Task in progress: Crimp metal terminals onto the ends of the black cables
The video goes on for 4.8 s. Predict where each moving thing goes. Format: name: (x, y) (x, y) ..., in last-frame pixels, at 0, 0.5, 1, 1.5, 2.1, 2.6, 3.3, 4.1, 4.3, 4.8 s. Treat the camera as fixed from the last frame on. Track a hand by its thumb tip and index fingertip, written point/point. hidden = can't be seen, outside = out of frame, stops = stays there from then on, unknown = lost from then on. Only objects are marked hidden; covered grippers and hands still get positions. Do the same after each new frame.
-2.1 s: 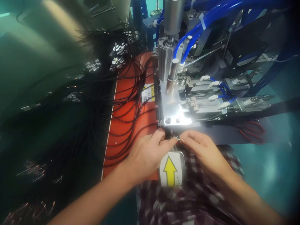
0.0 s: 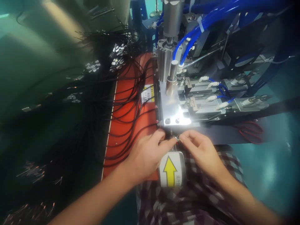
right hand: (180, 135)/(182, 144) (181, 138)/(182, 145) (180, 140)/(181, 146) (179, 140)/(181, 146) (179, 138)/(182, 144) (179, 138)/(181, 146) (178, 138)/(184, 150) stops

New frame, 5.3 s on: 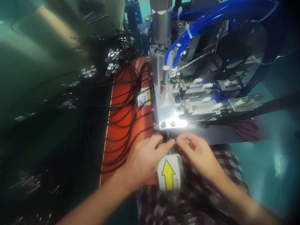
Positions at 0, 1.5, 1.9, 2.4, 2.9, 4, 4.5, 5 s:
black cable with stripped end: (111, 171) (107, 177) (107, 178) (106, 179) (106, 180) (104, 168) stops
left hand: (162, 149)/(173, 141) (164, 149)/(172, 142) (163, 149)/(173, 142) (163, 149)/(171, 143) (160, 149)/(168, 143) (133, 165)/(144, 147) (136, 163)/(145, 146) (136, 163)/(145, 146)
right hand: (175, 139)/(177, 145) (178, 143)/(179, 148) (181, 136)/(180, 148) (178, 138)/(178, 147) (176, 138)/(180, 148) (177, 139)/(182, 150) (180, 137)/(181, 150) (179, 140)/(180, 149)

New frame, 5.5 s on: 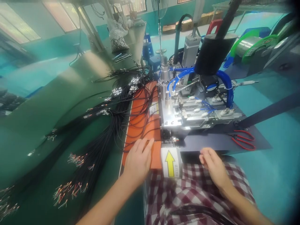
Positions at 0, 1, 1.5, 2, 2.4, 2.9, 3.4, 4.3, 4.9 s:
black cable with stripped end: hidden hidden (107, 178) (124, 172) (134, 157) (135, 157) stops
left hand: (147, 152)/(152, 141) (147, 140)/(153, 131) (105, 185)/(107, 193) (112, 177)/(115, 179) (192, 166)/(198, 149) (184, 152)/(187, 154) (181, 148)/(184, 155) (182, 145)/(182, 152) (181, 149)/(185, 152)

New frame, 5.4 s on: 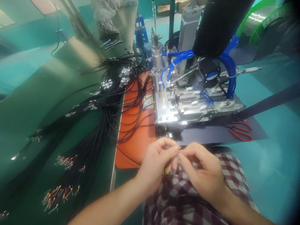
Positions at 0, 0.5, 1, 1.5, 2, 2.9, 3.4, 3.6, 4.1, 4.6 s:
left hand: (179, 145)/(177, 150) (179, 145)/(177, 149) (179, 148)/(180, 150) (180, 149)/(179, 152) (177, 142)/(174, 146) (177, 141)/(174, 145) (172, 139)/(171, 144) (173, 139)/(171, 144) (176, 143)/(173, 144) (175, 141)/(171, 146)
right hand: (179, 154)/(181, 163) (181, 150)/(184, 158) (183, 146)/(185, 153) (183, 143)/(183, 149) (177, 142)/(178, 146) (177, 143)/(177, 145) (174, 142)/(177, 148) (174, 141)/(177, 150) (174, 141)/(178, 149) (176, 143)/(179, 151)

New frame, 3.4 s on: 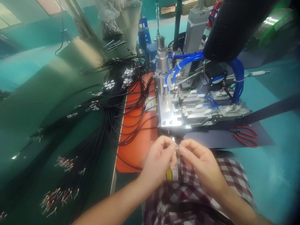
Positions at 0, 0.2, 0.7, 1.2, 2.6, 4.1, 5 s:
left hand: (176, 144)/(175, 149) (177, 144)/(175, 149) (180, 148)/(176, 150) (179, 146)/(175, 152) (177, 147)/(176, 146) (177, 146)/(176, 150) (179, 148)/(177, 152)

